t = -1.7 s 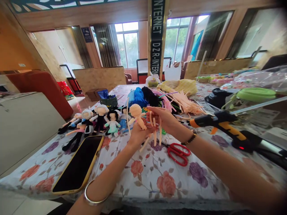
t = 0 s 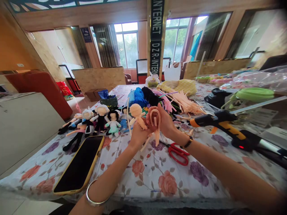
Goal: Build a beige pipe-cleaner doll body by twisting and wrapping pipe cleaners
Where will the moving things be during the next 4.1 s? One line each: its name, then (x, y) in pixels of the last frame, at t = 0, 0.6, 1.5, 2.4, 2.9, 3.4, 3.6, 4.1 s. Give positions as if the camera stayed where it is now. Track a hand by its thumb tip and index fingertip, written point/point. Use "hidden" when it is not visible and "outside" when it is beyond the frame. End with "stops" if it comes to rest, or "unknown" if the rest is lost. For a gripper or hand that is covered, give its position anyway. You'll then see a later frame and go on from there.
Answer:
long bent beige pipe cleaner: (155, 112) (154, 110) (153, 111) (163, 103) (183, 101) (179, 104) (180, 108) (176, 112)
left hand: (159, 128)/(153, 120) (159, 129)/(147, 126) (159, 128)/(145, 125) (162, 129)/(149, 126) (159, 126)/(147, 124) (146, 115)/(148, 120) (144, 114)/(145, 116) (155, 120)/(153, 117)
right hand: (159, 100)/(150, 112) (155, 100)/(151, 115) (159, 100)/(153, 115) (164, 92)/(163, 104) (191, 83)/(188, 85) (188, 90)/(185, 92) (191, 92)/(187, 92) (180, 106)/(184, 108)

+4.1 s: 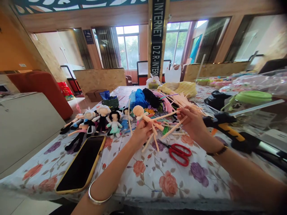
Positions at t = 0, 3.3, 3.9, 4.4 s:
beige pipe-cleaner doll body: (145, 118) (154, 118) stops
long bent beige pipe cleaner: (177, 113) hidden (190, 124) (177, 144)
left hand: (156, 121)/(154, 118) (157, 127)/(153, 117) (152, 121)/(156, 120) (155, 123)/(161, 118)

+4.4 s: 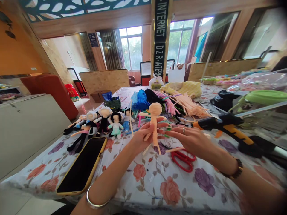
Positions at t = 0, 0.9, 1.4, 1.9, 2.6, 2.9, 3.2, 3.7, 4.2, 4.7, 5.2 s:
beige pipe-cleaner doll body: (154, 121) (134, 126) (133, 125) (133, 121) (133, 115) (145, 119) (151, 118) (160, 123) (157, 122) (165, 123) (166, 122)
long bent beige pipe cleaner: (179, 148) (205, 138) (206, 134) (207, 136) (182, 149) (180, 148) (180, 147) (184, 153) (179, 130) (188, 123) (194, 123)
long straight beige pipe cleaner: (131, 121) (131, 121) (134, 134) (134, 130) (136, 123) (134, 124) stops
left hand: (156, 125)/(162, 120) (154, 127)/(152, 127) (135, 123)/(126, 122) unknown
right hand: (179, 134)/(165, 134) (173, 131)/(167, 128) (174, 135)/(167, 136) (178, 137)/(168, 139) (180, 135)/(169, 131) (184, 133)/(168, 129) (182, 132)/(168, 127) (174, 126)/(176, 135) (178, 122)/(177, 123) (170, 129)/(169, 130) (172, 125)/(172, 127)

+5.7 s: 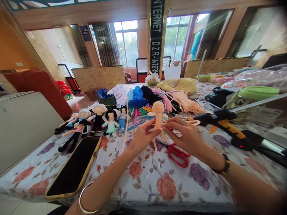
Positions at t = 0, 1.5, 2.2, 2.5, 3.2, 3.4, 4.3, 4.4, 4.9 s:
beige pipe-cleaner doll body: (158, 118) (151, 122) (150, 122) (149, 122) (153, 121) (156, 120) (159, 117) stops
long bent beige pipe cleaner: (196, 122) (202, 119) (201, 118) (202, 120) (203, 123) (202, 125) (195, 130) (194, 131) (192, 134)
left hand: (164, 131)/(161, 117) (161, 131)/(160, 126) (160, 129)/(159, 128) (159, 127)/(159, 129) (159, 128)/(162, 135) (159, 128)/(163, 131) (162, 128)/(162, 123) (162, 127)/(163, 123) (158, 126)/(159, 123)
right hand: (166, 128)/(163, 129) (163, 133)/(162, 133) (163, 134)/(159, 135) (162, 135)/(158, 134) (162, 134)/(160, 136) (162, 132)/(162, 136) (162, 128)/(164, 130) (162, 128)/(163, 130) (161, 130)/(161, 130)

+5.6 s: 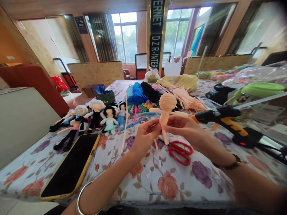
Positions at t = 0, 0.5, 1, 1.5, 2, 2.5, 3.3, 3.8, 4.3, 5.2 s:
beige pipe-cleaner doll body: (165, 115) (160, 114) (167, 118) (167, 120) (173, 126) (153, 112) (160, 116) (153, 113) (151, 114) (161, 125)
long bent beige pipe cleaner: (184, 116) (182, 117) (188, 120) (187, 126) (191, 137) (170, 121) (182, 120) (190, 121) (186, 150) (186, 151)
left hand: (166, 126)/(166, 121) (164, 125)/(162, 121) (169, 130)/(166, 126) (168, 130)/(167, 126) (171, 136)/(171, 132) (158, 120)/(155, 119) (165, 128)/(164, 117) (158, 121)/(154, 112) (160, 123)/(155, 112) (167, 130)/(160, 118)
right hand: (164, 127)/(164, 125) (165, 127)/(164, 126) (165, 131)/(167, 128) (181, 111)/(174, 107) (185, 110)/(184, 109) (176, 117)/(174, 119) (167, 124)/(163, 126) (172, 129)/(166, 136) (180, 142)/(177, 142) (169, 120)/(163, 119)

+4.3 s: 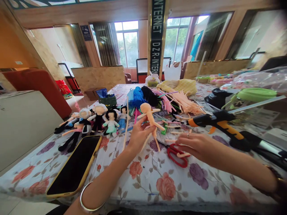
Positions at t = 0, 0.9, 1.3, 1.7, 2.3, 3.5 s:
beige pipe-cleaner doll body: (150, 118) (160, 128) (164, 132) (163, 133) (164, 136) (173, 139)
long bent beige pipe cleaner: (183, 152) (183, 153) (188, 153) (192, 151) (194, 150) (188, 153)
left hand: (158, 126)/(154, 115) (165, 132)/(159, 122) (170, 139)/(161, 126) (171, 140)/(171, 127) (173, 144)/(172, 126) (183, 154)/(175, 122)
right hand: (178, 144)/(175, 144) (167, 124)/(162, 122) (166, 122)/(163, 117) (165, 123)/(164, 116) (172, 119)/(170, 120) (175, 136)/(176, 146)

